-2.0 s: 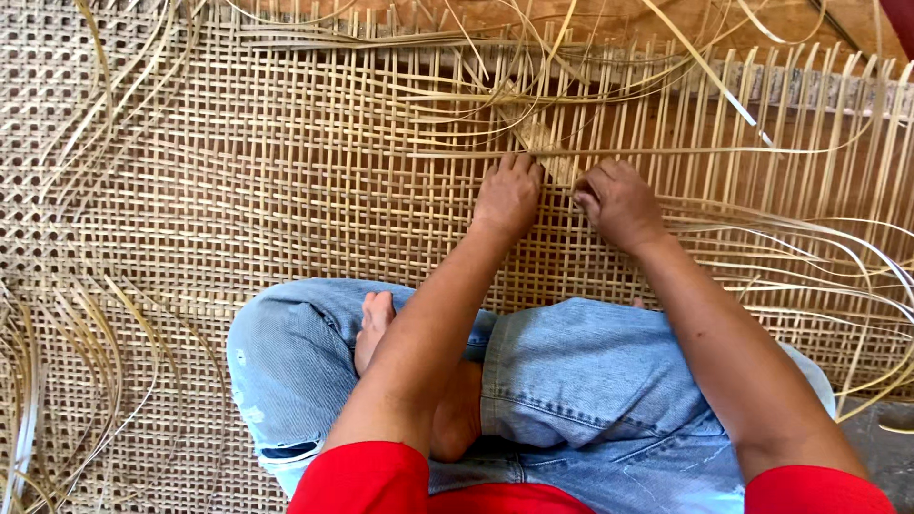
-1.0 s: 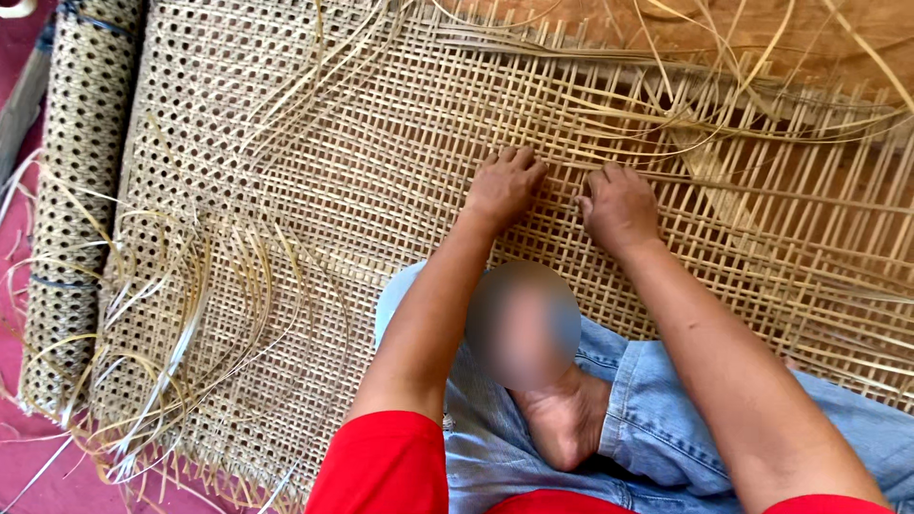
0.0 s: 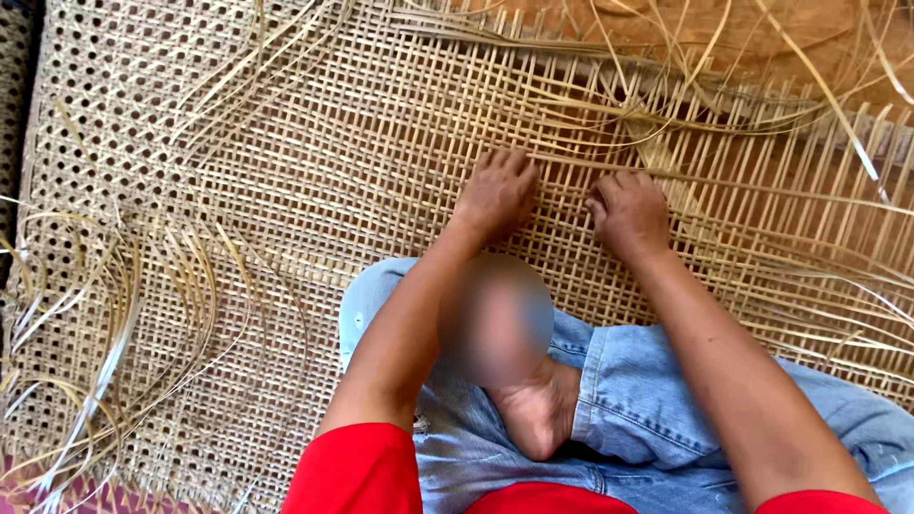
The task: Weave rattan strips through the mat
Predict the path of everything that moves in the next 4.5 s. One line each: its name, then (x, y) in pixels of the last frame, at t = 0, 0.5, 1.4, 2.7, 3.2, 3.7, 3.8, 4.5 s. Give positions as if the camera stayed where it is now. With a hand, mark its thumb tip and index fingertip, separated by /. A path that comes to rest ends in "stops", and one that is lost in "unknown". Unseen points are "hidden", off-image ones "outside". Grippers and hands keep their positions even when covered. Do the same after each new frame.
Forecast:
long rattan strip: (685, 176) (696, 178) (696, 178) (696, 178) (696, 178) (696, 178) (688, 178) (673, 190)
left hand: (528, 192)/(531, 179) (540, 201)/(545, 195) (540, 181)/(534, 179) (644, 209)/(645, 199) (649, 204)/(652, 195) (521, 182)/(521, 153) (483, 161)/(490, 138) (477, 141)/(478, 131)
right hand: (586, 208)/(594, 197) (571, 215)/(580, 206) (616, 206)/(624, 197) (709, 227)/(713, 215) (705, 221)/(706, 214) (650, 213)/(656, 206) (602, 199)/(606, 188) (526, 164)/(535, 155)

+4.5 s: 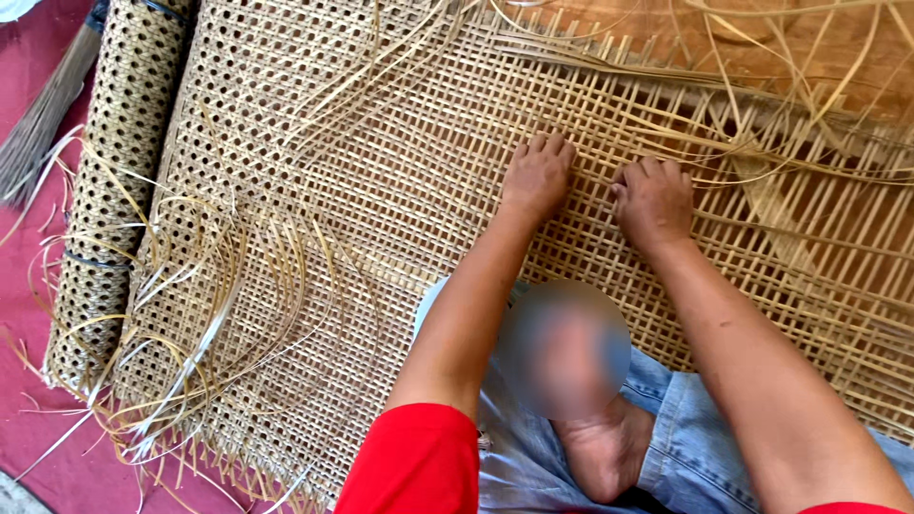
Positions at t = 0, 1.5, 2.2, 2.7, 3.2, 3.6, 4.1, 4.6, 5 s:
long rattan strip: (771, 230) (765, 222) (742, 215) (754, 214) (775, 218) (752, 217) (723, 213) (719, 213) (726, 215)
left hand: (566, 164)/(567, 155) (482, 140)/(486, 130) (485, 135)/(482, 129) (508, 155)/(513, 147) (549, 159)/(547, 153) (491, 158)/(482, 142) (445, 123)/(439, 101) (436, 122)/(443, 102) (454, 133)/(455, 119)
right hand: (613, 191)/(625, 183) (517, 165)/(514, 145) (511, 152)/(513, 149) (568, 167)/(575, 160) (573, 178)/(576, 172) (558, 188)/(564, 176) (530, 184)/(531, 158) stops

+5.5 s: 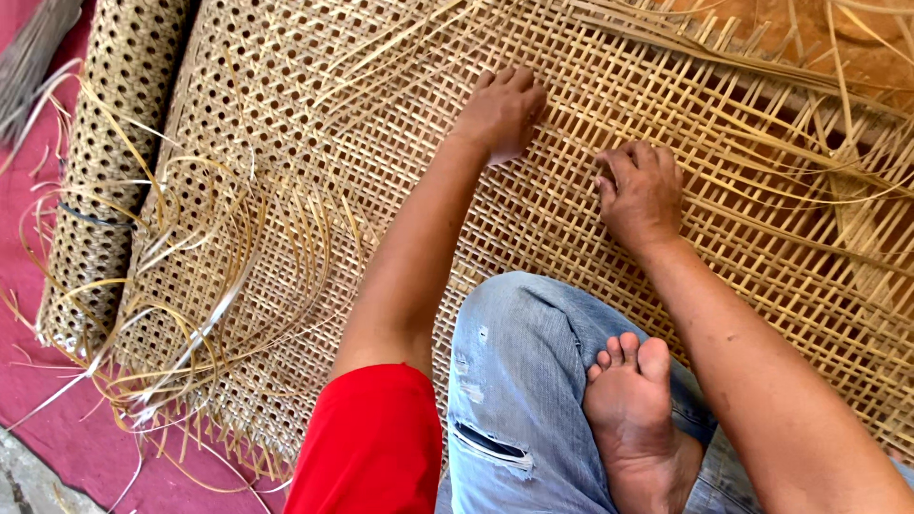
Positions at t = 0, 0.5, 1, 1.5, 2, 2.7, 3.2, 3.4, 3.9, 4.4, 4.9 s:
long rattan strip: (850, 254) outside outside outside outside outside outside outside hidden hidden hidden
long rattan strip: hidden hidden hidden hidden hidden hidden hidden hidden (859, 309) (778, 302) (649, 270)
left hand: (538, 117)/(539, 113) (547, 122)/(542, 106) (722, 246)/(731, 224) (693, 226)/(689, 200) (684, 252)/(664, 197) (701, 231)/(683, 218) (697, 217)/(682, 208) (806, 273)/(809, 247) (867, 261)/(723, 222) (704, 289)/(698, 256) (734, 298)/(745, 288)
right hand: (598, 182)/(600, 157) (647, 265)/(651, 252) (813, 302)/(823, 280) (845, 306)/(875, 287) (758, 250)/(783, 242) (784, 255)/(797, 268) (811, 266)/(820, 277) (854, 279)/(851, 284) outside (860, 349)/(852, 349) (794, 320)/(790, 312)

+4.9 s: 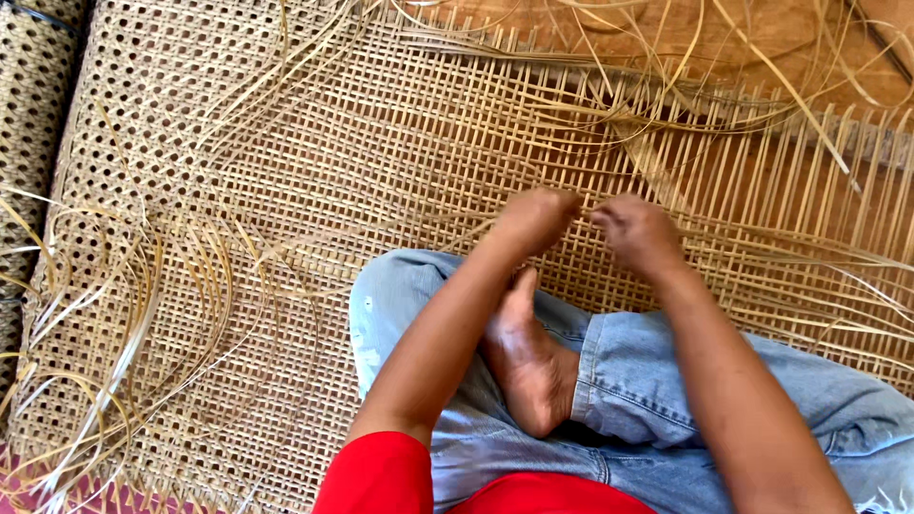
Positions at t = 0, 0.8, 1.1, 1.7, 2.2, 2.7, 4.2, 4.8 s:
long rattan strip: (500, 217) (427, 193) (406, 214) (379, 201) (379, 203) (369, 208) (337, 200) (319, 203)
left hand: (566, 222)/(571, 213) (522, 173)/(516, 179) (514, 165)/(510, 172) (521, 171)/(510, 170) (513, 165)/(501, 168) (510, 167)/(499, 172) (515, 168)/(507, 167) (518, 171)/(506, 167)
right hand: (604, 223)/(601, 219) (541, 179)/(540, 166) (532, 183)/(525, 171) (546, 173)/(545, 177) (524, 177)/(524, 167) (542, 165)/(543, 164) (562, 176)/(568, 178) (578, 179)/(585, 183)

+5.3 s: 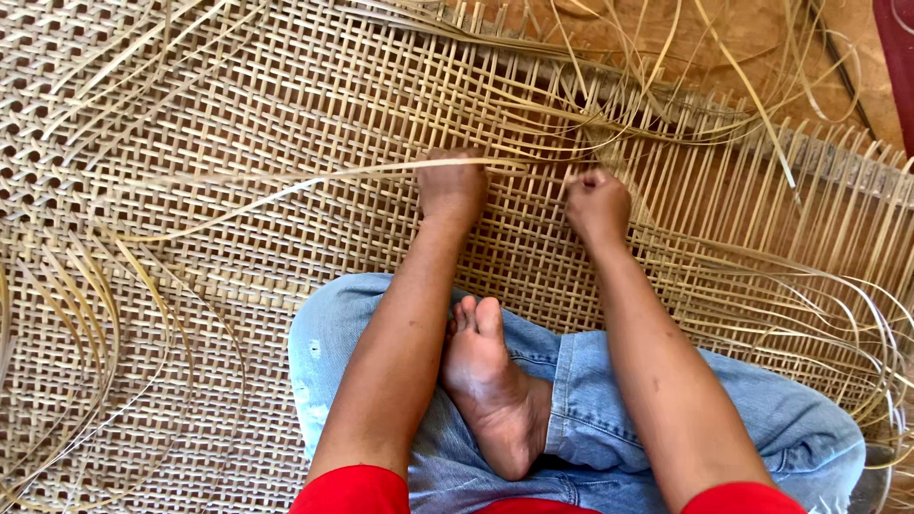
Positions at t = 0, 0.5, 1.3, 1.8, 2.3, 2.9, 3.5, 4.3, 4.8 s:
long rattan strip: (214, 221) (202, 222) (192, 217) (173, 213) (174, 210) (193, 218) (223, 203) (253, 193) (270, 182)
right hand: (564, 188)/(570, 191) (579, 187)/(585, 186) (599, 198)/(603, 200) (622, 177)/(630, 176) (631, 169)/(632, 170) (645, 178)/(649, 176) (660, 187)/(664, 185) (689, 213)/(692, 216) (708, 218)/(708, 218)

